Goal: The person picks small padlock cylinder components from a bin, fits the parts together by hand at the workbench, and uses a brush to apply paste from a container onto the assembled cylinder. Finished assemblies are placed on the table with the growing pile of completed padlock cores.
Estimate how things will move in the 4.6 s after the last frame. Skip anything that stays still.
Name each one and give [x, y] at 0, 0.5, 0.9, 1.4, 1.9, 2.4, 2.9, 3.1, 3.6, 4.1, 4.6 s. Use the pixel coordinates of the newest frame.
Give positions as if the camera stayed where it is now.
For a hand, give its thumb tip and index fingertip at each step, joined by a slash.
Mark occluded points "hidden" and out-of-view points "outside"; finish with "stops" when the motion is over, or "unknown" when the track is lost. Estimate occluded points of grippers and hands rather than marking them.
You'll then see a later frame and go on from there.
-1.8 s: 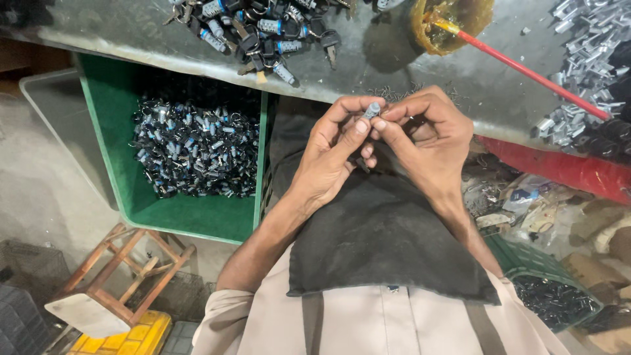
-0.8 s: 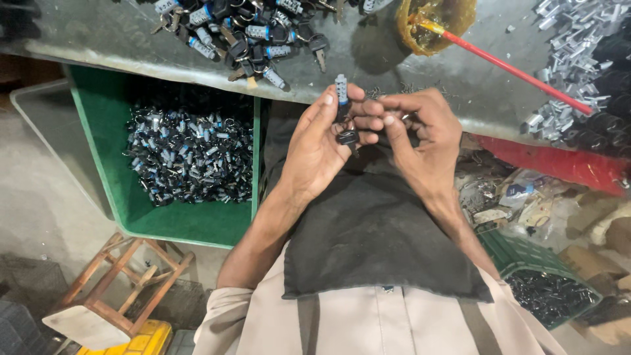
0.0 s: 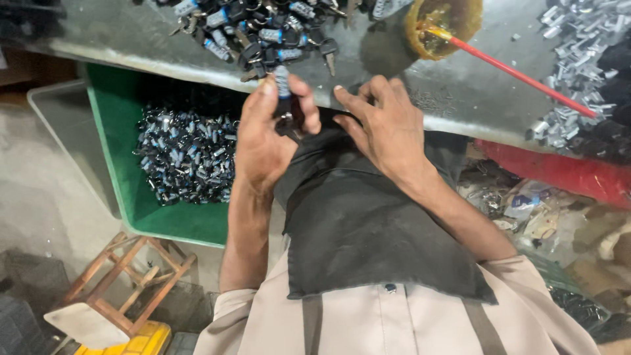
red-handled brush: [508, 70] [508, 70] [508, 70] [508, 70] [508, 70] [517, 63] [533, 76] [531, 54] [524, 62] stops
grey and blue lock cylinder with keys: [283, 87] [352, 114] [356, 125] [362, 130] [366, 134] [395, 73] [402, 60] [401, 68] hidden hidden hidden
grey and blue lock cylinder with keys: [284, 80] [284, 80] [284, 80] [284, 80] [284, 80] [284, 80] [284, 80] [284, 80] [284, 80] [244, 72] [341, 123]
left hand: [270, 83]/[299, 85] [350, 123]/[357, 103] [351, 130]/[361, 116] [355, 133]/[368, 123] [358, 135]/[374, 127] [377, 80]/[389, 73] [375, 69]/[394, 64] [375, 75]/[400, 62] [255, 112]/[259, 98] [257, 77]/[269, 70] [354, 129]/[353, 126]
right hand: [343, 120]/[337, 93] [365, 128]/[373, 120] [362, 134]/[374, 130] [366, 138]/[380, 132] [370, 140]/[394, 133] [509, 62]/[519, 59] [542, 72]/[539, 71] [513, 66]/[508, 63] [378, 89]/[389, 62] [351, 126]/[352, 113] [367, 140]/[376, 129]

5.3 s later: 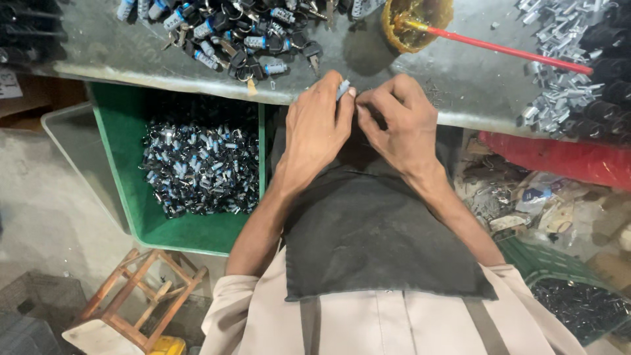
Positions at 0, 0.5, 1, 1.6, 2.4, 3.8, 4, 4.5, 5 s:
red-handled brush: [496, 47] [496, 47] [496, 47] [496, 47] [496, 44] [509, 45] stops
grey and blue lock cylinder with keys: [342, 90] [335, 115] [355, 120] [356, 119] [371, 69] hidden hidden hidden hidden
grey and blue lock cylinder with keys: [274, 68] [274, 68] [274, 68] [274, 68] [274, 68] [277, 72] [267, 91] [345, 127] [356, 128]
left hand: [350, 89]/[337, 94] [336, 120]/[349, 102] [353, 130]/[350, 108] [354, 131]/[350, 108] [364, 86]/[360, 69] [286, 73]/[278, 56] [277, 93]/[278, 91] [341, 127]/[366, 116] [353, 139]/[362, 123]
right hand: [360, 109]/[365, 100] [368, 121]/[379, 114] [367, 127]/[379, 124] [368, 127]/[381, 122] [489, 47]/[497, 41] [348, 118]/[345, 96] [351, 120]/[358, 112] [392, 118]/[396, 119] [365, 138]/[375, 132]

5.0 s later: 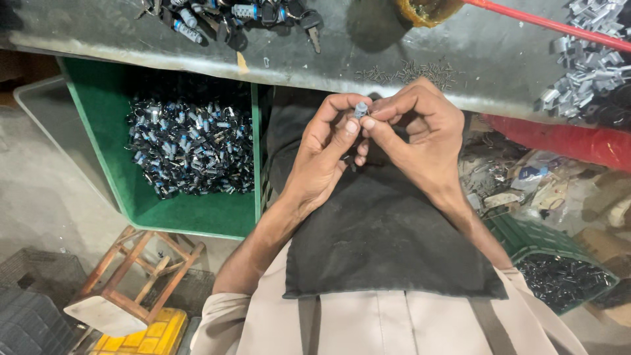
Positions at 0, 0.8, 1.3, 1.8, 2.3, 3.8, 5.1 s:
red-handled brush: [537, 21] [555, 18] [536, 56] [536, 25] stops
grey and blue lock cylinder with keys: [360, 111] [370, 92] [387, 45] hidden hidden hidden hidden
grey and blue lock cylinder with keys: hidden hidden hidden hidden hidden [288, 31] [314, 48]
left hand: [355, 122]/[365, 104] [353, 99]/[358, 92] [360, 54]/[379, 48] [237, 149]/[232, 135] [260, 27]/[255, 4] [357, 81]/[352, 88] [297, 49]/[301, 20]
right hand: [368, 121]/[380, 114] [496, 31]/[528, 10] [541, 48]/[534, 43] [407, 96]/[406, 75] [353, 104]/[350, 74] [370, 99]/[375, 90] [387, 88]/[396, 70]

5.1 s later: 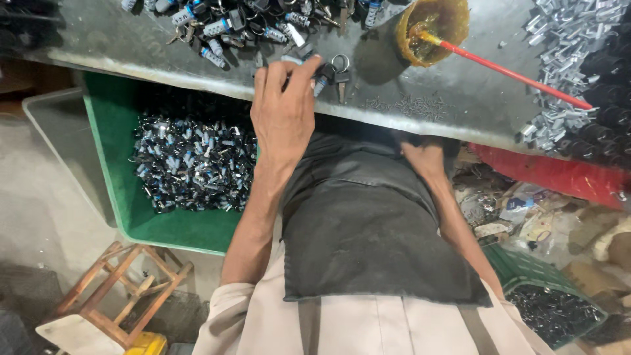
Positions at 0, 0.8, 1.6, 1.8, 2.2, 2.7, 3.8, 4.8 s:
grey and blue lock cylinder with keys: [291, 61] [279, 70] [316, 124] [323, 134] [324, 139] [326, 141] [318, 139] hidden
left hand: [306, 83]/[311, 59] [280, 77]/[275, 58] [340, 135]/[329, 135] [350, 110]/[338, 101] [352, 117]/[343, 107] [352, 124]/[343, 118] [342, 126]/[333, 135] [345, 126]/[335, 150]
right hand: [383, 119]/[391, 104] [386, 101]/[393, 82] [382, 106]/[387, 94] [381, 102]/[388, 87] [377, 100]/[386, 86] [377, 101]/[390, 85] [389, 111]/[397, 96] [378, 125]/[396, 96]

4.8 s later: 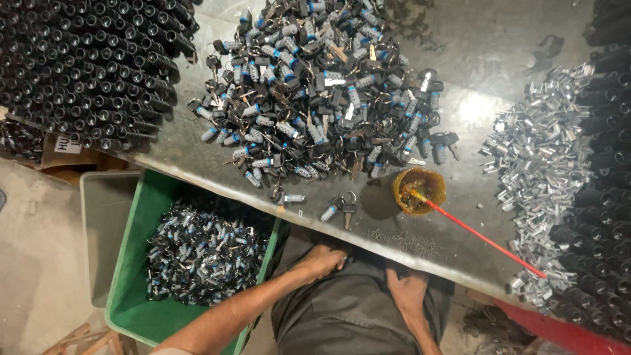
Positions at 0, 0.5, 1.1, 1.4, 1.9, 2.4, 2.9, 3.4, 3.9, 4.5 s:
grey and blue lock cylinder with keys: hidden hidden hidden hidden [332, 204] [339, 190] [336, 185] [332, 188] [359, 240] [374, 275]
left hand: [355, 245]/[343, 265] [355, 250]/[345, 264] [356, 250]/[347, 267] [353, 245]/[354, 256] [342, 206]/[340, 195] [349, 187]/[345, 183] [347, 182]/[342, 178] [344, 183]/[340, 178] [353, 248]/[358, 228] [368, 285]/[375, 273]
right hand: [385, 249]/[401, 228] [383, 252]/[406, 232] [382, 254]/[397, 231] [396, 236]/[415, 218] [401, 168]/[415, 149] [391, 141]/[401, 124] [341, 192]/[347, 179] [315, 227]/[319, 218] [381, 270]/[391, 269] [382, 285]/[393, 281]

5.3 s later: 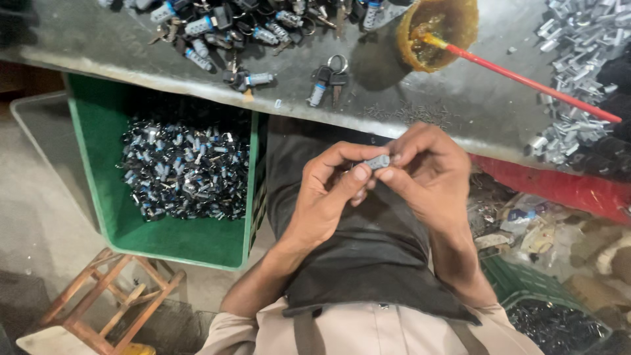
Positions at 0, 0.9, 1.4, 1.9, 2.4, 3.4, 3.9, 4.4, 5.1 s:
red-handled brush: [523, 79] [552, 76] [512, 65] [512, 65] [512, 65] [512, 65] [551, 90] [523, 79] [523, 79]
grey and blue lock cylinder with keys: [376, 164] [410, 75] hidden hidden hidden hidden hidden hidden hidden
grey and blue lock cylinder with keys: [317, 93] [317, 93] [317, 93] [285, 106] [363, 148] [386, 138] [407, 71] hidden hidden
grey and blue lock cylinder with keys: [258, 79] [258, 79] [258, 79] [258, 79] [258, 79] [258, 79] [258, 79] [258, 79] [334, 136]
left hand: [365, 169]/[379, 154] [380, 91]/[399, 84] [245, 152]/[237, 131] [300, 110]/[283, 105] [358, 159]/[368, 137] [365, 150]/[377, 134] [381, 85]/[402, 79] [236, 124]/[227, 105] [350, 139]/[356, 137]
right hand: [382, 171]/[400, 158] [574, 86]/[572, 80] [377, 156]/[375, 136] [350, 137]/[347, 107] [379, 161]/[389, 152] [493, 119]/[525, 89] [583, 95]/[575, 89] [378, 148]/[379, 126] [388, 142]/[393, 135]

